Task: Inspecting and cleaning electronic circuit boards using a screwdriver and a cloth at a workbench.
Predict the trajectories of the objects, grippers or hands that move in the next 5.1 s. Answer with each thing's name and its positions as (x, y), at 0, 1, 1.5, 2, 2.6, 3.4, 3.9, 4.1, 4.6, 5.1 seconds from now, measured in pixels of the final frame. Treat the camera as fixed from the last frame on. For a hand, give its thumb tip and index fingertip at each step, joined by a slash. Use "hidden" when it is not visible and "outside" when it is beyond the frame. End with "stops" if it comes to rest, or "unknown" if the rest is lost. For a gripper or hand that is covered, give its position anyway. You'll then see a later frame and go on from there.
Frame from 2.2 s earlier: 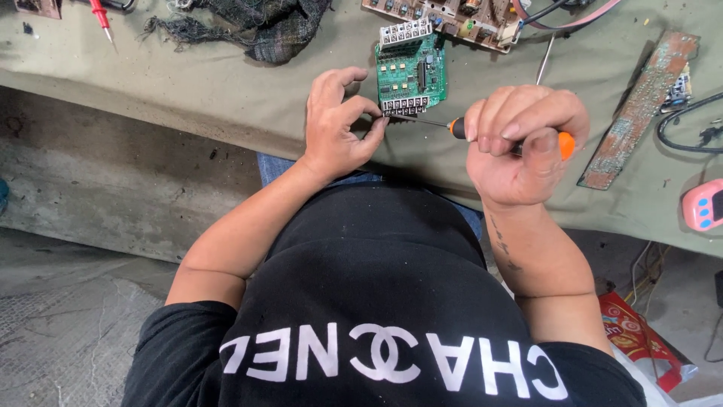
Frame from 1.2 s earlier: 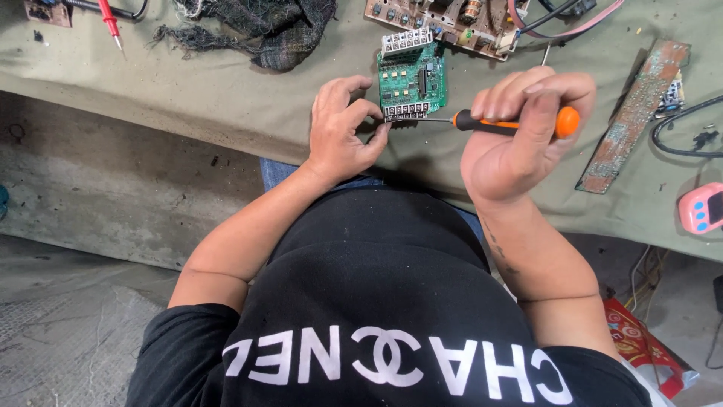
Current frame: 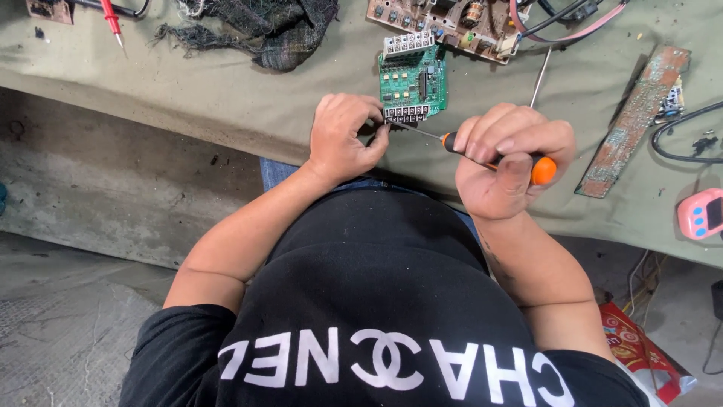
orange and black screwdriver: (474, 150) (476, 146) (477, 148) (473, 137) (461, 130) (467, 145) (463, 160) (458, 164) (454, 178) (437, 195)
right hand: (538, 162)/(506, 153) (535, 148)/(507, 149) (538, 157)/(503, 152) (526, 143)/(492, 142) (482, 123)/(467, 132) (499, 151)/(474, 155) (503, 180)/(474, 177) (485, 189)/(465, 184) (465, 217)/(454, 205) (431, 236)/(428, 232)

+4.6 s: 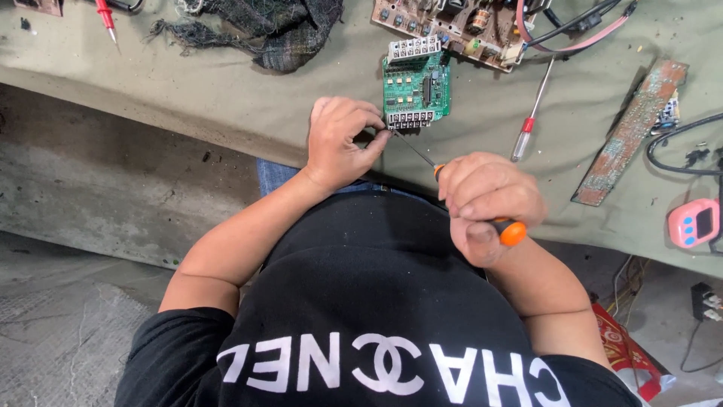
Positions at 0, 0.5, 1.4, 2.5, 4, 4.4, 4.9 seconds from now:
orange and black screwdriver: (461, 190) (443, 207) (461, 176) (429, 155) (427, 182) (443, 180) (451, 146)
left hand: (389, 129)/(380, 131) (389, 128)/(380, 133) (388, 128)/(383, 123) (383, 125)/(383, 121) (397, 137)/(394, 105) (407, 136)/(408, 137) (414, 135)/(419, 124)
right hand: (473, 231)/(460, 217) (437, 248)/(433, 243) (471, 199)/(457, 195) (441, 176)/(437, 142) (411, 208)/(392, 159) (419, 203)/(414, 155) (448, 159)/(457, 134)

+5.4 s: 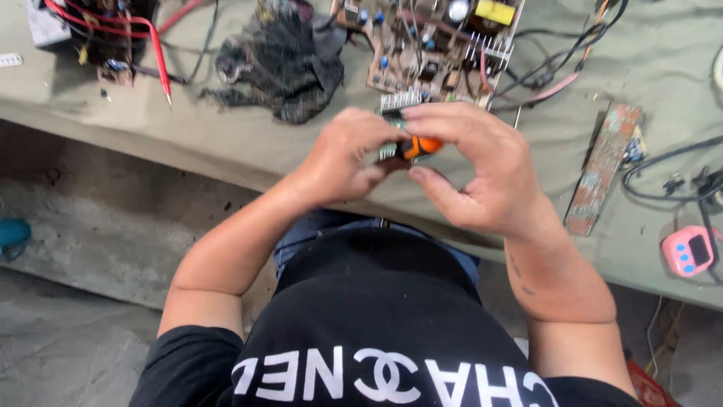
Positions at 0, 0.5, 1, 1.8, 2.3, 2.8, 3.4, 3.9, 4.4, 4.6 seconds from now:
orange and black screwdriver: (416, 147) (409, 162) (407, 150) (408, 170) (403, 172) (411, 170) (415, 164) (407, 177) (421, 179) (415, 170)
left hand: (402, 162)/(410, 140) (401, 178)/(415, 143) (399, 161)/(407, 133) (398, 172)/(412, 159) (400, 174)/(407, 158) (398, 177)/(409, 150) (408, 180)/(416, 145) (398, 174)/(409, 164) (397, 183)/(412, 133) (388, 178)/(391, 139)
right hand: (409, 165)/(410, 128) (371, 177)/(400, 145) (408, 173)/(402, 137) (408, 186)/(389, 157) (393, 178)/(384, 160) (396, 182)/(399, 160) (387, 180)/(419, 147) (381, 173)/(390, 166) (420, 180)/(400, 167) (448, 204)/(450, 196)

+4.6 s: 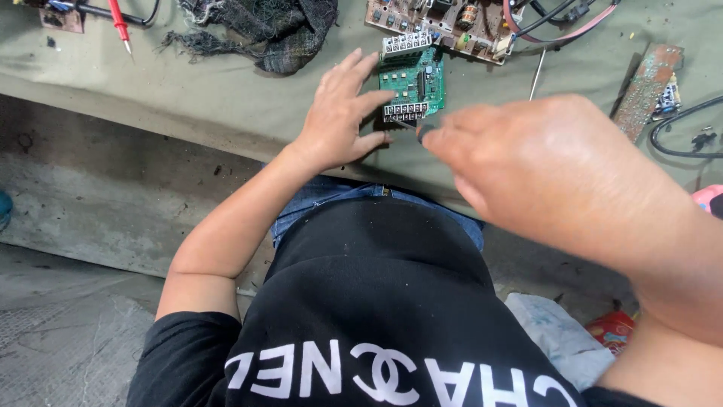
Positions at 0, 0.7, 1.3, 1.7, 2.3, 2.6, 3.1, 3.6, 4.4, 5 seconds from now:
orange and black screwdriver: (425, 132) (411, 164) (432, 153) (413, 132) (391, 138) (444, 136) (531, 133) (507, 114) (497, 156) (497, 156)
small green circuit board with white terminals: (411, 80) (401, 55) (403, 67) (407, 78) (409, 79) (406, 85) (394, 86) (356, 83) (528, 98) outside
left hand: (388, 139)/(393, 93) (385, 131)/(391, 108) (386, 134)/(389, 108) (388, 133)/(389, 106) (387, 130)/(387, 107) (388, 132)/(386, 108) (379, 130)/(378, 106) (330, 89)/(328, 72) (541, 145)/(563, 113) (513, 109)/(525, 94)
right hand: (462, 172)/(465, 163) (426, 181)/(405, 158) (439, 172)/(430, 141) (441, 148)/(439, 169) (422, 154)/(410, 170) (452, 160)/(443, 172) (539, 154)/(549, 125) (531, 130)/(533, 106) (538, 131)/(561, 78) outside

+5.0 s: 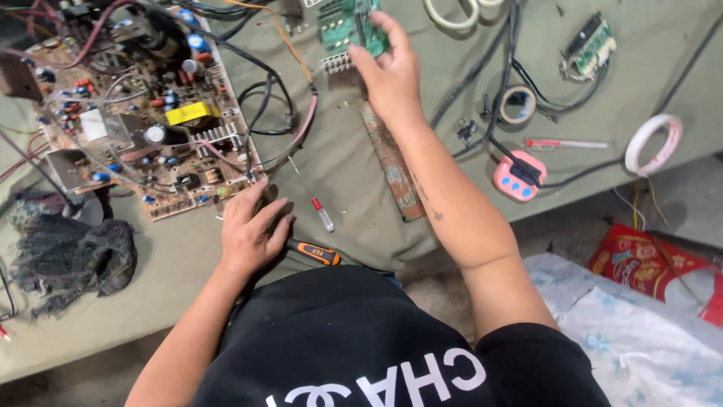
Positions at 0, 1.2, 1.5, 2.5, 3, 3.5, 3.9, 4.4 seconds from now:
orange and black screwdriver: (303, 248) (291, 237) (332, 197) (316, 217) stops
small green circuit board with white terminals: (351, 29) (366, 10) stops
dark plaid cloth: (81, 256) (81, 256) (81, 256) (225, 243) (128, 192) (223, 182) (230, 185) (220, 158)
gray rubber anode cap on cable: (86, 209) (86, 209) (86, 209) (86, 209) (86, 209) (80, 273) hidden hidden
left hand: (288, 214)/(285, 201) (223, 260)/(196, 230) (240, 279)/(202, 240) (145, 267)/(144, 251) (104, 226)/(106, 220) (27, 251)/(66, 216) (136, 201)/(138, 172) (118, 238)/(118, 198)
right hand: (351, 49)/(371, 14) (313, 247)/(318, 231) (360, 204)/(363, 193) (190, 273)/(173, 243) (231, 244)/(223, 235) (185, 220)/(186, 203) (156, 221)/(155, 207) (165, 218)/(168, 180)

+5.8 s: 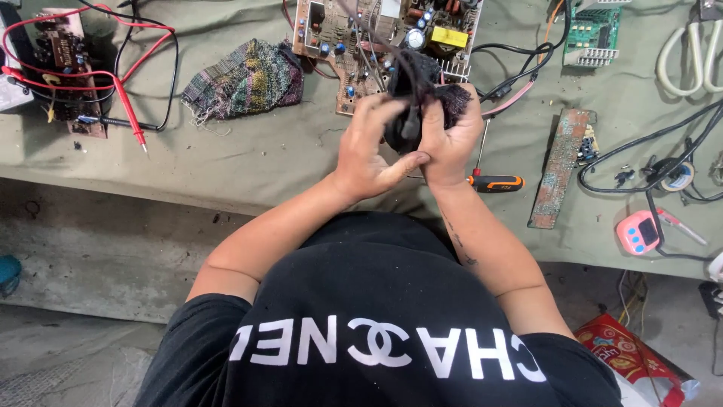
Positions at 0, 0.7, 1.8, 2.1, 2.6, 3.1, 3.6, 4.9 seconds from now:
dark plaid cloth: (429, 93) (419, 70) (405, 83) (386, 98) (418, 102) (409, 114) (442, 81) (382, 90)
gray rubber anode cap on cable: (402, 129) (352, 112) (380, 113) (378, 121) (386, 116) (392, 112) (421, 112) (379, 125)
left hand: (428, 155)/(402, 103) (347, 62)/(353, 94) (385, 110)/(392, 92) (377, 99)/(385, 97) (371, 99)/(383, 91) (391, 133)/(405, 126) (400, 150)/(374, 96) (385, 137)/(383, 107)
right hand: (435, 94)/(436, 99) (421, 90)/(422, 90) (424, 103)/(419, 78) (397, 111)/(400, 69) (427, 103)/(415, 96) (430, 94)/(417, 91) (443, 86)/(461, 58) (411, 88)/(394, 69)

